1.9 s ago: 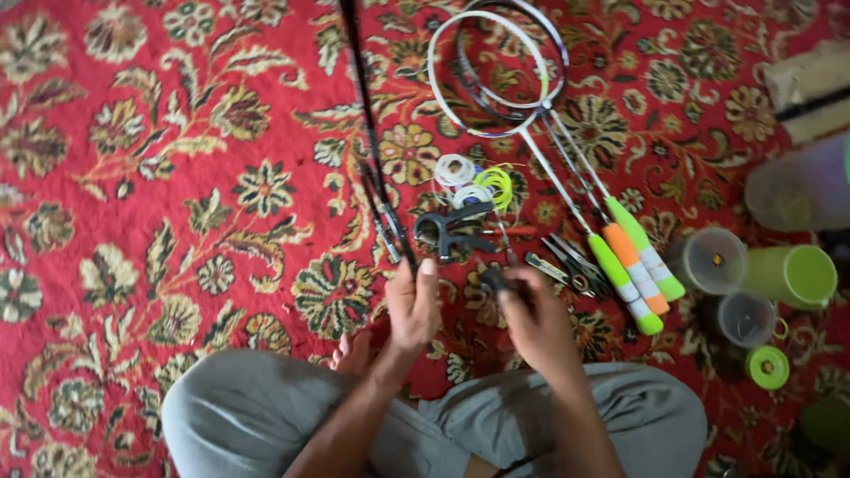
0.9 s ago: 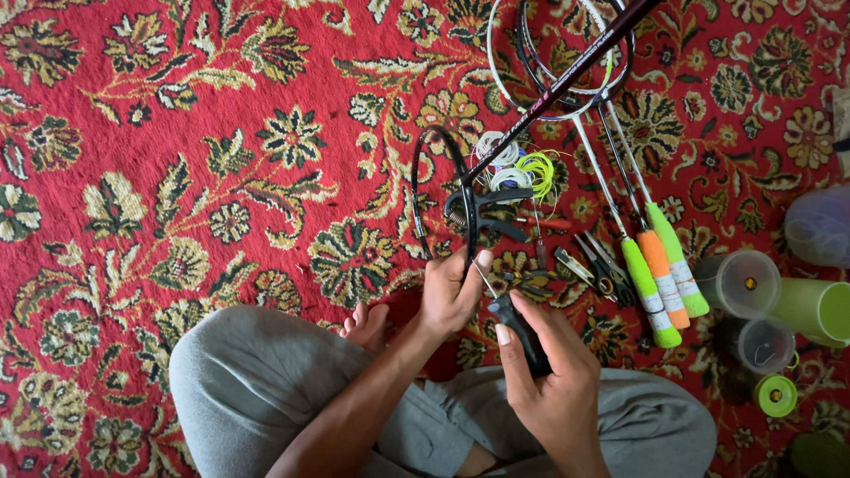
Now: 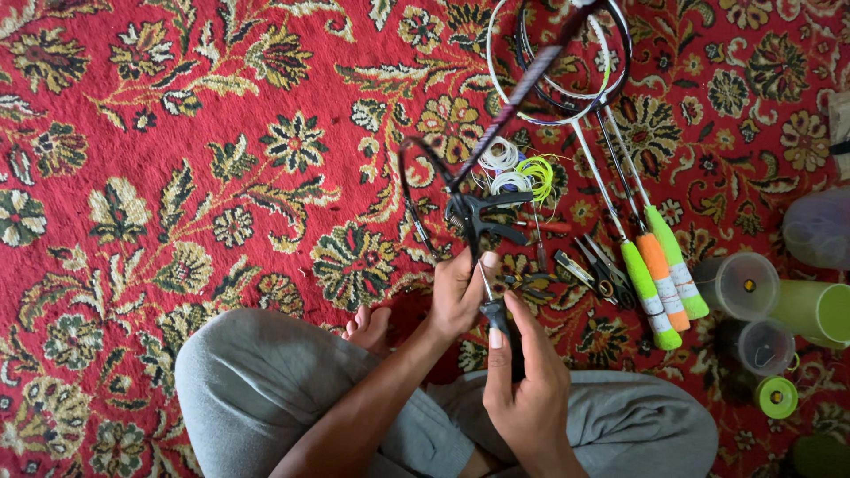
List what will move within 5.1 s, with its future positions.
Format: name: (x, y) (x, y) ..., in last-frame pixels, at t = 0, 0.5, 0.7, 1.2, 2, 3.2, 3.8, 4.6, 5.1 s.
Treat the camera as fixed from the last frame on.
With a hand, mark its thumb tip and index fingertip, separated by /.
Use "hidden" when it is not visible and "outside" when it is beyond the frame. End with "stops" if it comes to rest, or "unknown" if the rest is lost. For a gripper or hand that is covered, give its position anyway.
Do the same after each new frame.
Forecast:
black badminton racket with yellow-green grip: (453, 186) (420, 197) (419, 198) (423, 197) (426, 194) (456, 191) (459, 199) (528, 199) (523, 178)
black-handled awl: (502, 325) (494, 322) (491, 321) (493, 321) (491, 320) (518, 327) (516, 329) (541, 328) (525, 303)
left hand: (491, 257)/(484, 283) (485, 252)/(480, 275) (483, 252)/(478, 277) (484, 253)/(480, 279) (482, 253)/(478, 282) (491, 259)/(468, 291) (493, 265)/(476, 299) (502, 259)/(481, 267) (506, 261)/(477, 265)
right hand: (495, 338)/(509, 296) (489, 335)/(498, 296) (488, 335)/(497, 296) (487, 334)/(499, 296) (485, 329)/(495, 295) (506, 336)/(514, 298) (505, 338)/(514, 302) (552, 319)/(534, 287) (516, 314)/(523, 296)

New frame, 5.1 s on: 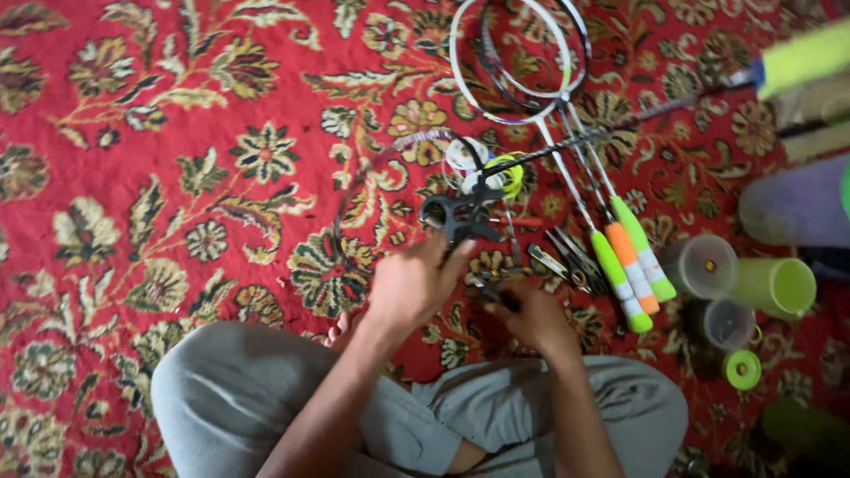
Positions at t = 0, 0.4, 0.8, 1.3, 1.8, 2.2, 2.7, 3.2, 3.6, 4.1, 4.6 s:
black badminton racket with yellow-green grip: (482, 174) (500, 179) (491, 184) (511, 209) (519, 218) (523, 217) (452, 154) (418, 133) (424, 125) (419, 124) (416, 124)
black-handled awl: (495, 295) (482, 350) stops
left hand: (471, 254)/(445, 261) (423, 227)/(430, 264) (420, 225)/(420, 261) (456, 256)/(443, 284) (463, 261)/(449, 291) (459, 259)/(445, 287) (389, 207)/(395, 252) (367, 201)/(411, 218) (387, 202)/(411, 178) (385, 202)/(406, 176) (371, 203)/(397, 175)
right hand: (490, 307)/(496, 289) (502, 293)/(509, 263) (492, 256)/(505, 243) (479, 271)/(480, 241) (483, 265)/(489, 235) (477, 286)/(465, 298) (543, 240)/(518, 234) (560, 272)/(567, 235) (573, 266)/(580, 230) (570, 267)/(577, 236) (573, 280)/(575, 233)

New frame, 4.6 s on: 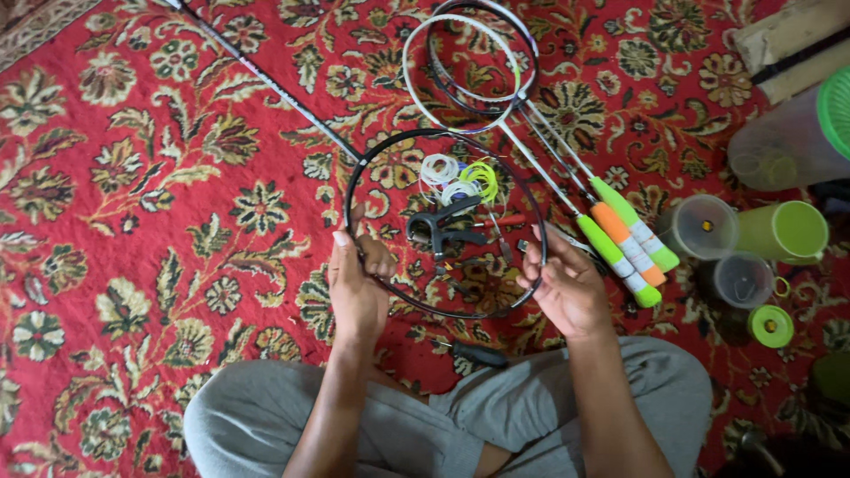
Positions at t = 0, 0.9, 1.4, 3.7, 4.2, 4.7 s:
black badminton racket with yellow-green grip: (363, 161) (367, 166) (309, 163) hidden (491, 196) (431, 184)
black-handled awl: (477, 355) (477, 355) (460, 353) (517, 269) stops
small clear tub of dark grommets: (741, 281) (741, 281) (741, 281) (741, 281) (601, 289) (552, 255)
clear round tub lid: (744, 280) (744, 280) (744, 280) (744, 280) (604, 287) (554, 252)
left hand: (336, 237)/(356, 209) (336, 235)/(355, 233) (277, 229)/(306, 219) unknown
right hand: (543, 271)/(537, 226) (541, 266)/(535, 233) (459, 372)/(470, 351) (692, 305)/(684, 305) (634, 302)/(626, 319) (579, 267)/(577, 267)

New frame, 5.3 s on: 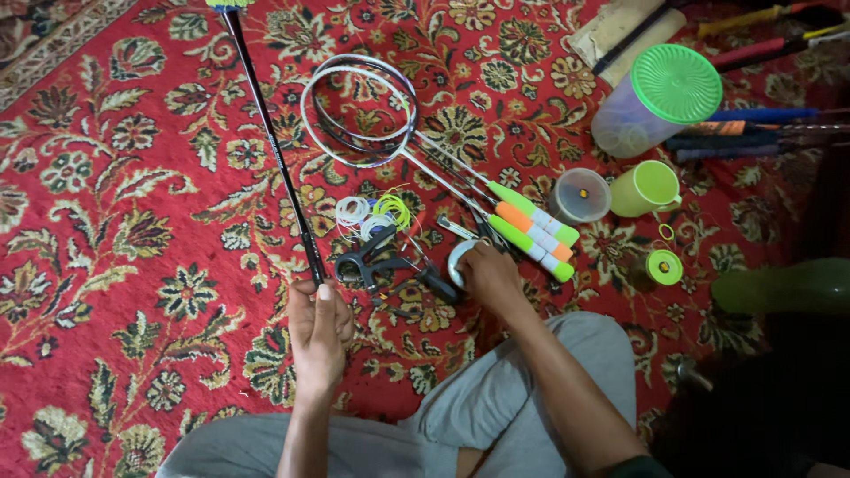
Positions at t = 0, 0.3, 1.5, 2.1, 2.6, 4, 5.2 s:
black badminton racket with yellow-green grip: (305, 234) (299, 233) (317, 241) (329, 214) (355, 235) (388, 249) (410, 260)
clear round tub lid: (462, 263) (469, 266) (473, 283) (485, 309) stops
left hand: (323, 292)/(322, 300) (316, 290)/(320, 295) (329, 292)/(332, 289) (360, 295)/(358, 289) (376, 297)/(377, 296) (394, 308)/(394, 278) (410, 319)/(406, 284)
right hand: (462, 265)/(463, 267) (475, 235)/(469, 232) (451, 238)/(473, 253) (469, 267)/(470, 260) (471, 271)/(476, 267) (428, 279)/(418, 268) (423, 294)/(415, 272)

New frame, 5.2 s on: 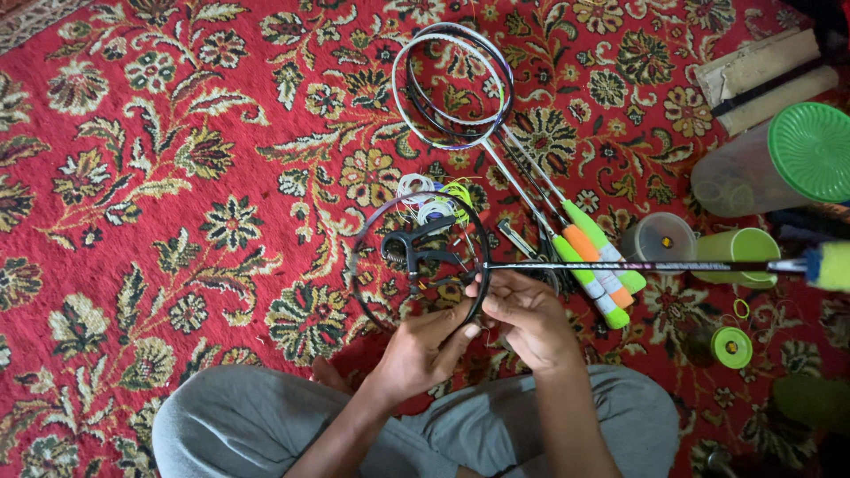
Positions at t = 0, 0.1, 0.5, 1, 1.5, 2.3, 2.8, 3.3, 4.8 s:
black badminton racket with yellow-green grip: (487, 266) (484, 263) (474, 257) (456, 247) (449, 239) (450, 233) (452, 233) (433, 213) (348, 208)
small clear tub of dark grommets: (531, 284) (531, 284) (531, 284) (531, 284) (531, 284) (531, 284) (527, 282) (486, 245) (488, 236)
clear round tub lid: (527, 332) (527, 332) (527, 332) (527, 332) (527, 332) (545, 292) (526, 280) (486, 243) (488, 234)
small clear jar: (719, 347) (719, 347) (719, 347) (719, 347) (719, 347) (719, 347) (719, 347) (719, 347) (488, 314)
small lime-green jar lid: (732, 347) (732, 347) (732, 347) (732, 347) (732, 347) (732, 347) (732, 347) (732, 347) (489, 308)
left hand: (474, 331)/(481, 292) (473, 330)/(480, 291) (469, 326)/(468, 292) (457, 311)/(458, 286) (450, 301)/(454, 275) (453, 295)/(457, 267) (452, 294)/(457, 269) (410, 307)/(399, 276) (354, 270)/(358, 246)
right hand: (486, 304)/(484, 278) (484, 304)/(488, 277) (481, 292)/(479, 284) (552, 272)/(545, 280) (568, 310)/(570, 297) (547, 292)/(573, 259) (521, 291)/(543, 254) (491, 252)/(512, 229) (466, 329)/(514, 281)

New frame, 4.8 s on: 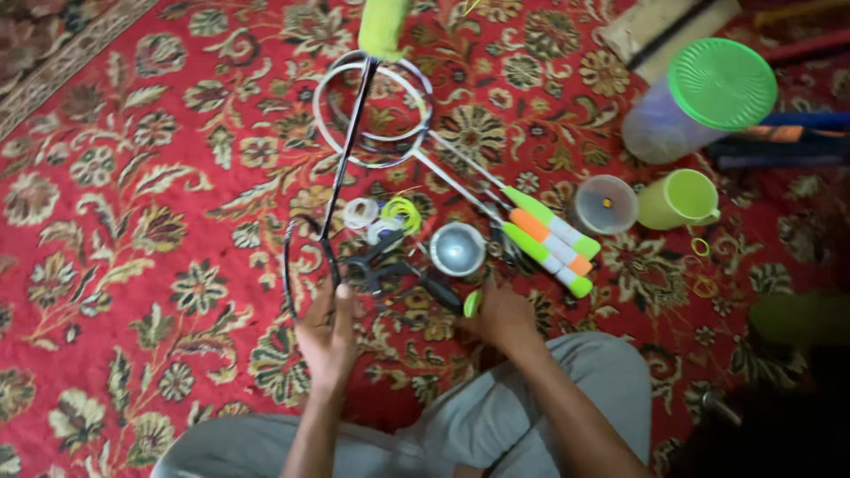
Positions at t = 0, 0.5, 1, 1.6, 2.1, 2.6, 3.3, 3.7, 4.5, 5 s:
black badminton racket with yellow-green grip: (324, 236) (339, 226) (351, 234) (355, 244) (356, 242) (369, 249) (416, 264) (430, 268) (441, 279) (425, 265)
small clear jar: (473, 309) (467, 288) (471, 284) (479, 273) (476, 288) stops
small lime-green jar lid: (473, 304) (469, 281) (477, 279) (509, 308) stops
left hand: (340, 290)/(340, 268) (357, 277)/(361, 256) (367, 292)/(372, 269) (368, 306)/(381, 300) (370, 301)/(372, 275) (382, 308)/(388, 285) (418, 328)/(424, 301) (432, 330)/(430, 298) (442, 341)/(438, 312) (432, 326)/(430, 299)
right hand: (455, 327)/(489, 274) (451, 297)/(480, 252) (453, 302)/(488, 269) (495, 272)/(486, 261) (480, 292)/(474, 284) (489, 292)/(490, 284) (446, 299)/(440, 296) (448, 299)/(446, 292) (451, 307)/(445, 295) (498, 272)/(493, 268)

